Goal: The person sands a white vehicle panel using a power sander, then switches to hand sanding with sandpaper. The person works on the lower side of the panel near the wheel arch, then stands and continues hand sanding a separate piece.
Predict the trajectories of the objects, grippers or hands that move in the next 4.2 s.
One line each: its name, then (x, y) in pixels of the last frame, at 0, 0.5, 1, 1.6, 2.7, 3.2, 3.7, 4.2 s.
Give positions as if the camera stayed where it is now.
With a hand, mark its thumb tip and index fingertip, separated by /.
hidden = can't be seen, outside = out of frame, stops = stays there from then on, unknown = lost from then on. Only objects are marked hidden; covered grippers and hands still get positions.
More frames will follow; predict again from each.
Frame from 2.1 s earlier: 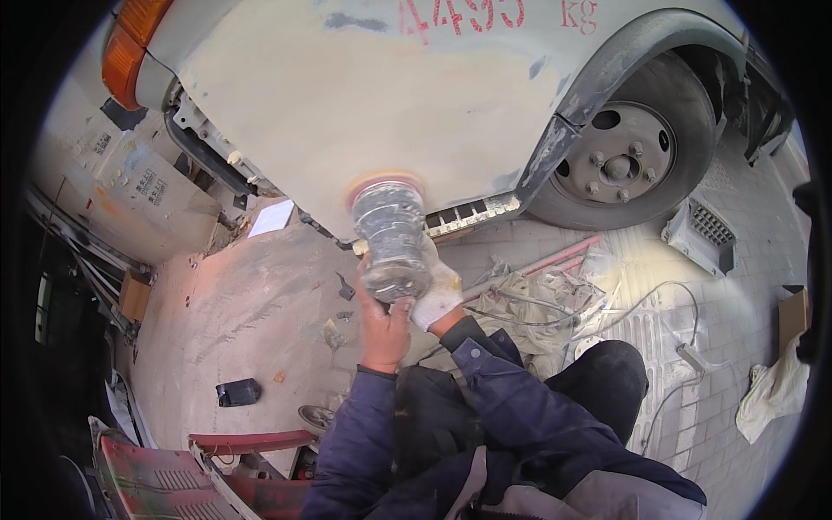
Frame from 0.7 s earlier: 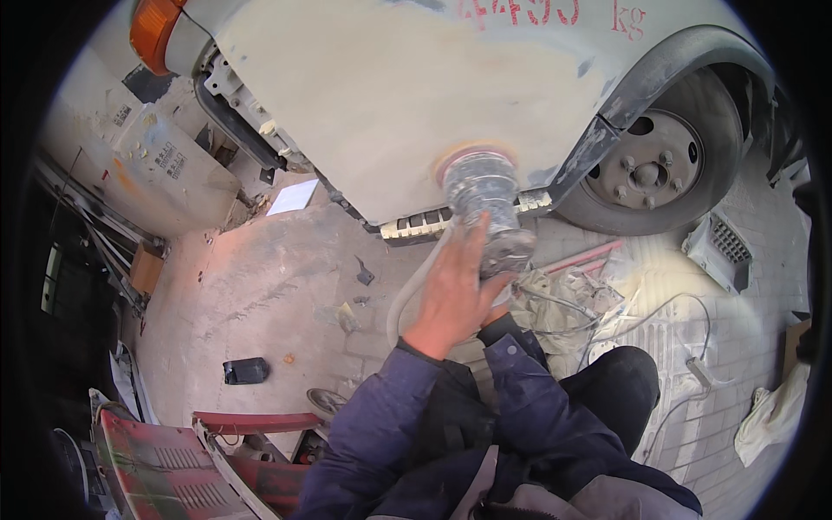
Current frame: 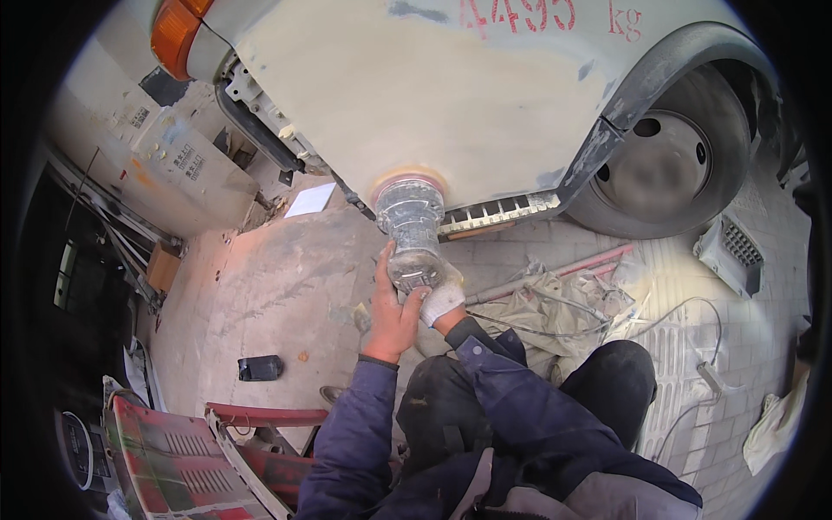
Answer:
gray power sander with hose: (412, 230) (510, 179) (470, 197) (437, 181) (335, 174) (238, 108) (223, 97) (242, 54)
left hand: (423, 288)/(390, 243) (536, 253)/(496, 184) (483, 261)/(438, 206) (456, 241)/(396, 199) (294, 208)/(292, 176) (177, 147)/(205, 122) (155, 122)/(190, 98) (161, 69)/(206, 53)
right hand: (416, 270)/(409, 253) (505, 239)/(496, 227) (484, 243)/(472, 229) (447, 230)/(447, 209) (341, 222)/(374, 197) (242, 181)/(277, 158) (213, 173)/(224, 158) (212, 140)/(258, 128)

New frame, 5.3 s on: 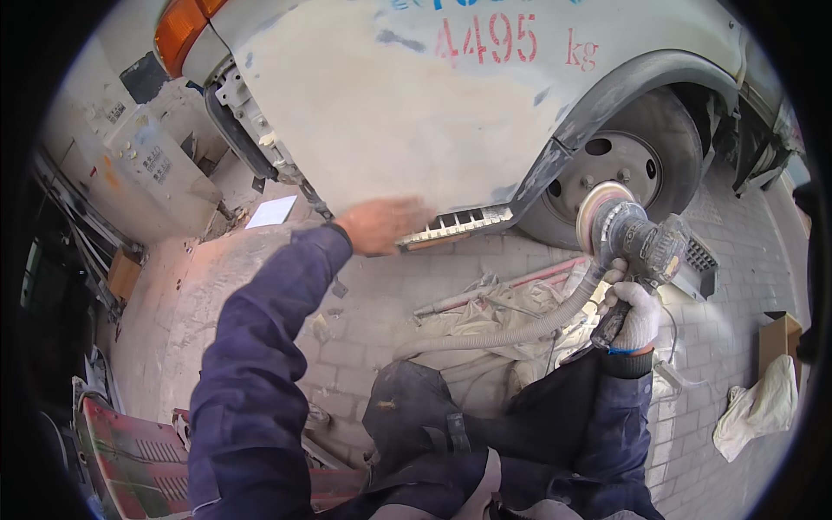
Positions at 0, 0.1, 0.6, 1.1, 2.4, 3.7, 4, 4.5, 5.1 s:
gray power sander with hose: (632, 237) (634, 242) (637, 252) (641, 273) (591, 347) stops
left hand: (393, 257)/(431, 220) (392, 262)/(429, 233) (460, 205)/(491, 160) (389, 59)/outside (342, 243)/(368, 239) outside unknown
right hand: (622, 287)/(617, 261) (624, 288)/(619, 264) (634, 284)/(626, 269) (648, 280)/(644, 273) (584, 396)/(588, 397) (686, 501)/(684, 494) (695, 444)/(685, 449) (699, 454)/(690, 460) (687, 505)/(678, 505)

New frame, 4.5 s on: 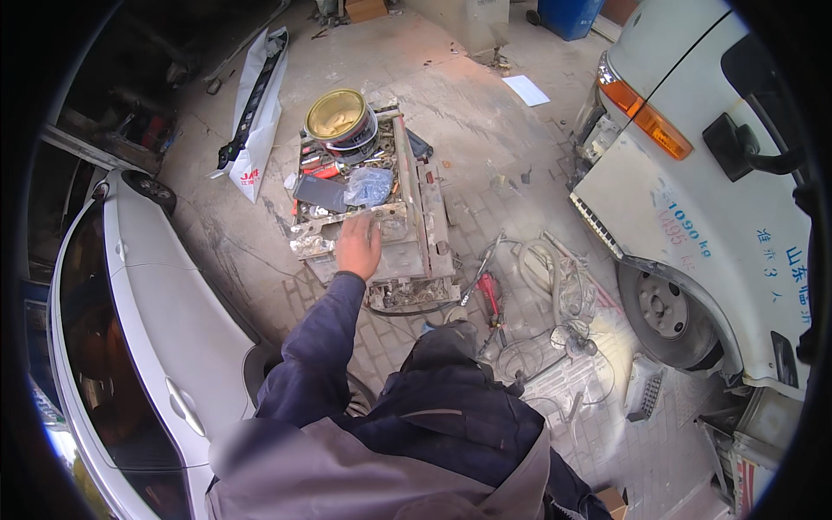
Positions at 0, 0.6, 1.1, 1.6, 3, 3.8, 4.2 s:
left hand: (375, 231)/(370, 217) (385, 215)/(383, 195) (374, 199)/(372, 184) (378, 197)/(372, 182) (361, 224)/(363, 202) (387, 206)/(378, 183) (391, 219)/(380, 193)
right hand: (548, 428)/(541, 429) (528, 427)/(523, 428) (501, 464)/(496, 464) (477, 460)/(471, 459) (434, 441)/(426, 441) (551, 389)/(547, 390) (549, 288)/(550, 291)

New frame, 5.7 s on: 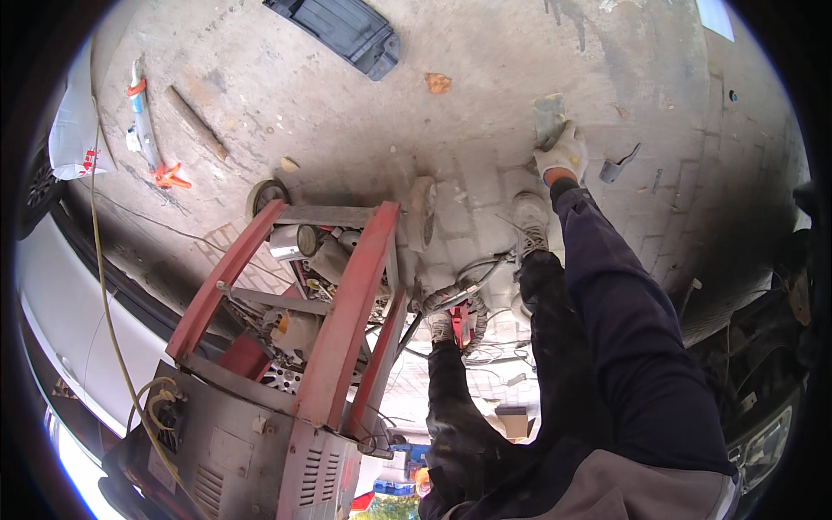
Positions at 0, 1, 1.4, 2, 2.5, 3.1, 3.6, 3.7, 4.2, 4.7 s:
rectangular metal putty scraper: (549, 120) (475, 346) outside outside (354, 511) (352, 511) outside outside outside outside
yellow sandpaper sheet: hidden hidden hidden hidden hidden (349, 503) (326, 516) (327, 516) (348, 513) outside
left hand: outside outside outside outside outside/(351, 512) (352, 515)/(349, 507) (347, 517)/(343, 512) (345, 516)/(342, 511) (355, 518)/(356, 512) outside
right hand: (541, 147)/(568, 122) (485, 361)/(487, 335) outside outside (353, 507)/(332, 491) (339, 505)/(340, 497) (322, 517)/(327, 513) (323, 518)/(328, 514) (347, 514)/(350, 511) outside/(374, 519)

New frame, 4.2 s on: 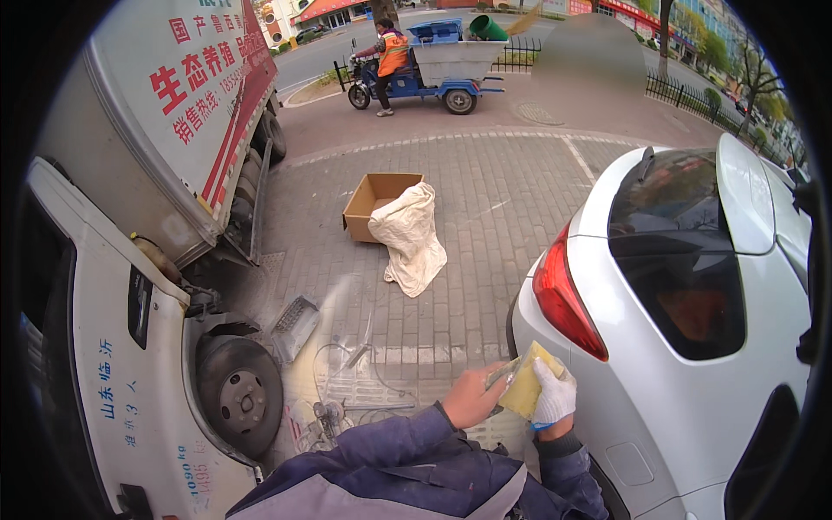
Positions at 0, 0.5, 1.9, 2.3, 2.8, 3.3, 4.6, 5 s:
rectangular metal putty scraper: (502, 374) (465, 318) (437, 429) (420, 481) (415, 493) (428, 514) (421, 487) (392, 470)
yellow sandpaper sheet: (529, 381) (492, 318) (462, 404) (448, 474) (442, 480) (446, 509) (453, 470) (450, 462)
left hand: (510, 380)/(512, 366) (472, 323)/(471, 301) (460, 426)/(433, 401) (452, 477)/(431, 446) (455, 500)/(419, 460) (447, 515)/(441, 477) (432, 484)/(430, 466) (406, 478)/(403, 461)
right hand: (541, 360)/(535, 354) (491, 293)/(488, 290) (447, 389)/(443, 384) (429, 471)/(420, 460) (424, 481)/(418, 472) (436, 516)/(423, 505) (439, 454)/(431, 451) (437, 450)/(434, 448)

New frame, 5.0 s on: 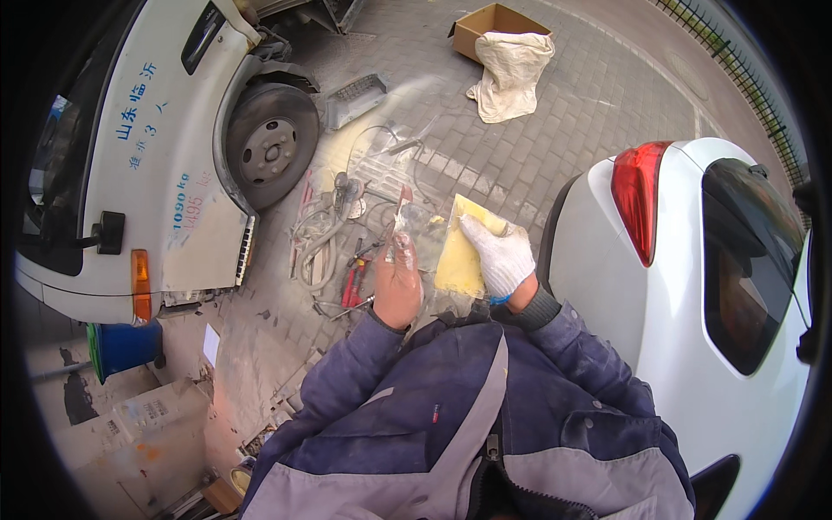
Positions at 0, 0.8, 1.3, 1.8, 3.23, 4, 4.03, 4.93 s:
rectangular metal putty scraper: (399, 229) (411, 237) (407, 253) (406, 247) (441, 306) (457, 309) (458, 301) hidden
yellow sandpaper sheet: (465, 247) (439, 271) (473, 253) (508, 222) (476, 273) (477, 310) (479, 303) (489, 298)
left hand: (410, 242)/(414, 228) (409, 248)/(416, 215) (386, 258)/(394, 214) (381, 247)/(389, 215) (461, 322)/(449, 263) (493, 317)/(474, 247) (494, 315)/(474, 238) (516, 301)/(509, 233)
right hand: (464, 222)/(458, 224) (428, 244)/(434, 239) (468, 227)/(463, 229) (496, 203)/(483, 199) (459, 255)/(451, 252) (456, 303)/(448, 294) (457, 296)/(447, 285) (472, 295)/(455, 282)

